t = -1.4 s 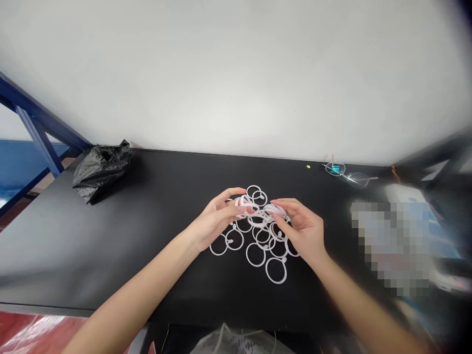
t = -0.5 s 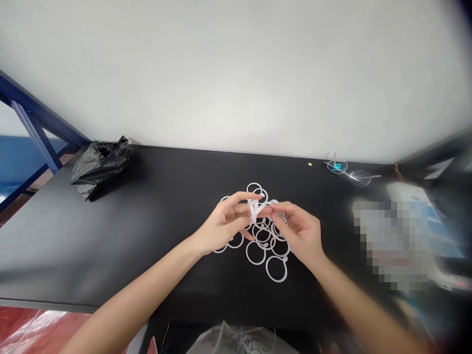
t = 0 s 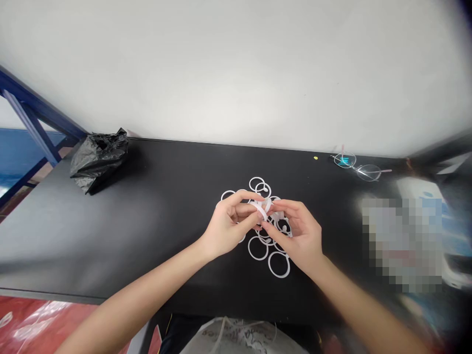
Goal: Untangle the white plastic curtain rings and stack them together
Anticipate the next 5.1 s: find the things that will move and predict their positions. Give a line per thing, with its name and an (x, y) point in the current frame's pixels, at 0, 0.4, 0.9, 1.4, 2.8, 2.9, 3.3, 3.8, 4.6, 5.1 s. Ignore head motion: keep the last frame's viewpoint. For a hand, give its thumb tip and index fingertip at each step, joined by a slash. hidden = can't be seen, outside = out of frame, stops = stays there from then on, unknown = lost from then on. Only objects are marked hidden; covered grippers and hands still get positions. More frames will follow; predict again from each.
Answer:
bunch of white curtain rings: (263, 208) (269, 213) (266, 217) (267, 211) (267, 219) (267, 221) (263, 222) (264, 229) (275, 240) (269, 239)
left hand: (266, 214)/(265, 204) (269, 223)/(272, 202) (269, 226)/(268, 209) (266, 222)/(263, 199) (272, 222)/(271, 204) (269, 221)/(273, 206) (262, 214)/(275, 204) (248, 203)/(286, 215) (294, 321)/(302, 282) (294, 296)/(303, 289)
right hand: (264, 223)/(272, 205) (265, 224)/(269, 207) (268, 226)/(267, 213) (268, 222)/(270, 219) (294, 224)/(286, 212) (285, 225)/(282, 217) (291, 225)/(295, 220) (265, 233)/(267, 212) (278, 261)/(253, 224) (265, 239)/(251, 225)

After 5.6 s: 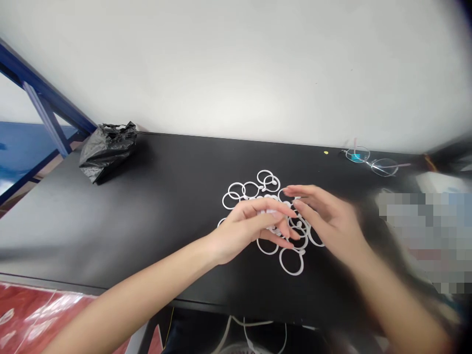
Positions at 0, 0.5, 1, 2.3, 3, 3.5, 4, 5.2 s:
bunch of white curtain rings: (275, 216) (265, 208) (259, 204) (246, 186) (262, 204) (278, 219) stops
left hand: (289, 214)/(299, 219) (274, 198)/(286, 192) (260, 184)/(274, 182) (258, 180)/(279, 182) (263, 184)/(277, 185) (309, 256)/(322, 260) (308, 241)/(317, 263) (278, 233)/(281, 204)
right hand: (295, 203)/(288, 192) (291, 202)/(285, 200) (297, 197)/(297, 199) (277, 217)/(272, 214) (288, 213)/(283, 214) (290, 227)/(268, 203) (307, 228)/(267, 203) (280, 248)/(282, 221)

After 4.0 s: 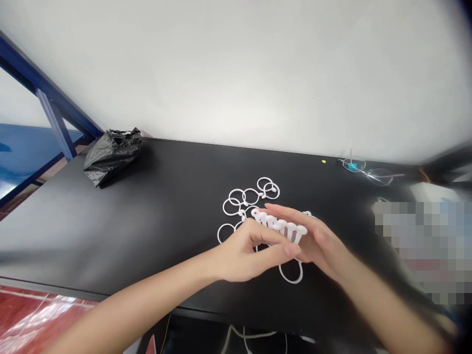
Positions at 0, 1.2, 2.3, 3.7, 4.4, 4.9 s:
bunch of white curtain rings: (280, 226) (278, 226) (281, 246) (280, 253) (275, 241) (274, 247)
left hand: (306, 248)/(316, 270) (278, 240)/(281, 211) (275, 234)/(292, 222) (273, 243)/(280, 241) (273, 235)/(270, 236) (272, 246)/(268, 251)
right hand: (305, 235)/(267, 210) (280, 254)/(282, 228) (282, 221)/(267, 262) (276, 237)/(252, 267) (271, 248)/(266, 268) (277, 259)/(264, 274)

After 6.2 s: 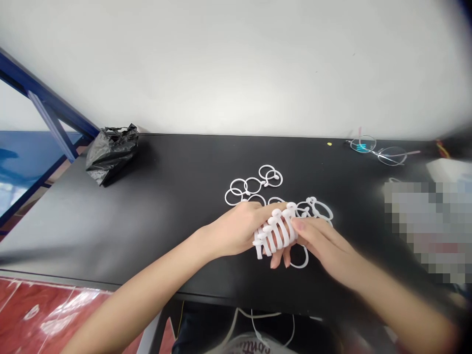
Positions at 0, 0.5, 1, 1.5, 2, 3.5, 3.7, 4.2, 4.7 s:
bunch of white curtain rings: (276, 231) (273, 226) (271, 227) (270, 227) (272, 227) (274, 221) (274, 220) (284, 210) (287, 217)
left hand: (278, 230)/(292, 220) (273, 220)/(275, 219) (273, 213)/(272, 221) (273, 213)/(276, 216) (271, 215)/(266, 227) (274, 226)/(270, 229) (272, 223)/(275, 223) (267, 211)/(267, 220) (263, 215)/(253, 223)
right hand: (288, 219)/(270, 254) (282, 225)/(278, 244) (280, 223)/(278, 242) (281, 217)/(283, 237) (276, 234)/(289, 252) (270, 243)/(270, 247) (262, 253)/(266, 243) (274, 234)/(274, 232) (272, 233)/(268, 244)

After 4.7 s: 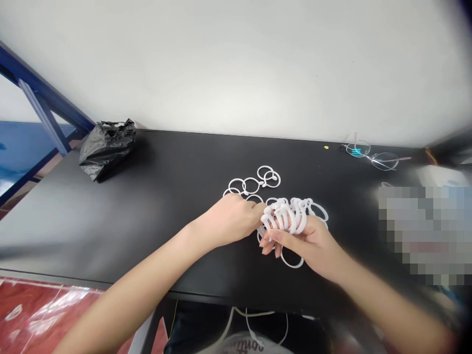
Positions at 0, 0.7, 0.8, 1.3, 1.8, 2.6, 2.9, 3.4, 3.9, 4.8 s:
bunch of white curtain rings: (284, 217) (283, 227) (284, 226) (222, 174) (205, 161) (196, 166) stops
bunch of white curtain rings: hidden hidden hidden (241, 205) (241, 205) (241, 205) (239, 194) (231, 189) (224, 238) (231, 208)
left hand: (260, 215)/(250, 223) (272, 226)/(288, 224) (271, 227)/(284, 231) (224, 180)/(225, 180) (200, 164)/(202, 152) (230, 199)/(242, 189) (230, 202)/(236, 199) (228, 195)/(226, 197) (223, 231)/(231, 236) (233, 203)/(233, 208)
right hand: (269, 233)/(264, 243) (271, 248)/(266, 263) (271, 247)/(266, 262) (306, 194)/(296, 192) (307, 189)/(296, 193) (293, 193)/(289, 188) (270, 201)/(264, 195) (261, 206)/(255, 198) (258, 208)/(254, 211) (265, 205)/(255, 206)

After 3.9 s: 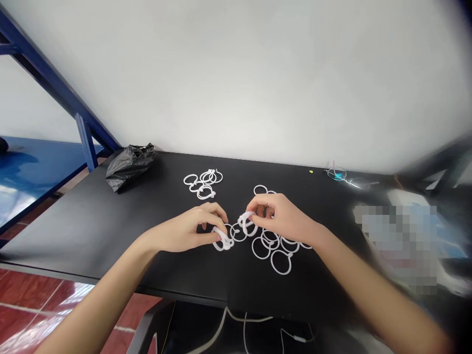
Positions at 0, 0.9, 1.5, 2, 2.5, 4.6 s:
bunch of white curtain rings: (223, 238) (229, 216) (252, 236) (253, 238) (243, 232) (250, 236)
left hand: (223, 234)/(229, 239) (232, 213)/(231, 217) (257, 228)/(259, 222) (260, 238)/(261, 224) (253, 228)/(255, 223) unknown
right hand: (251, 217)/(248, 219) (257, 216)/(249, 216) (259, 222)/(254, 224) (255, 232)/(260, 227) (260, 226)/(258, 224) (238, 258)/(238, 252)

